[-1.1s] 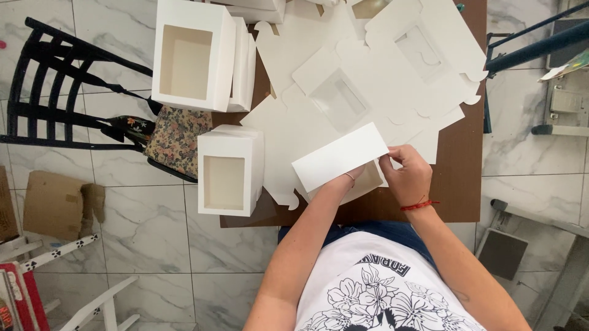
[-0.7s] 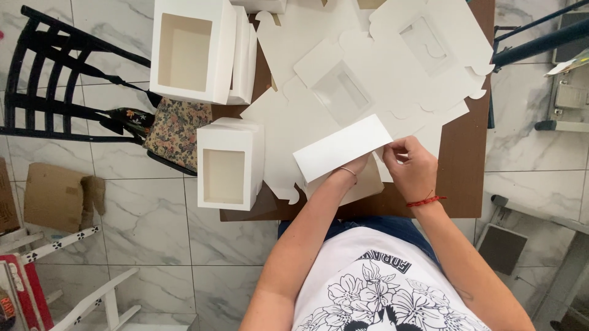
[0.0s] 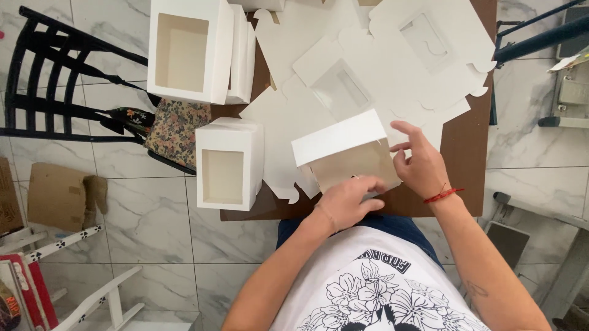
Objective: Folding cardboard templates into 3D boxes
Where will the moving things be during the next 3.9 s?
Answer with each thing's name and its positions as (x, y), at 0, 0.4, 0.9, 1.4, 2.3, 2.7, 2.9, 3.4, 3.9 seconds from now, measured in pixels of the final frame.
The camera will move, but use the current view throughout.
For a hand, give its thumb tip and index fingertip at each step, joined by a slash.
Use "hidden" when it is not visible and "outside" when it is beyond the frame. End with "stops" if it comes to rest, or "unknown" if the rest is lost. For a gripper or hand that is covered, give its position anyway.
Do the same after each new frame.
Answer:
white cardboard box with window: (346, 156) (345, 158) (366, 148) (358, 153) (349, 157) (346, 162) (344, 163) (344, 161) (340, 158)
left hand: (384, 204)/(386, 191) (317, 147)/(298, 125) (315, 170)/(328, 132) (318, 166)/(327, 142) (301, 166)/(316, 122) (304, 166)/(317, 151) (308, 176)/(317, 168) (320, 192)/(315, 166) (312, 175)/(304, 164)
right hand: (404, 151)/(395, 124) (380, 156)/(380, 135) (406, 146)/(415, 108) (402, 155)/(388, 126) (382, 174)/(380, 138) (389, 177)/(368, 154) (378, 185)/(363, 173) (369, 201)/(362, 182) (369, 169)/(373, 157)

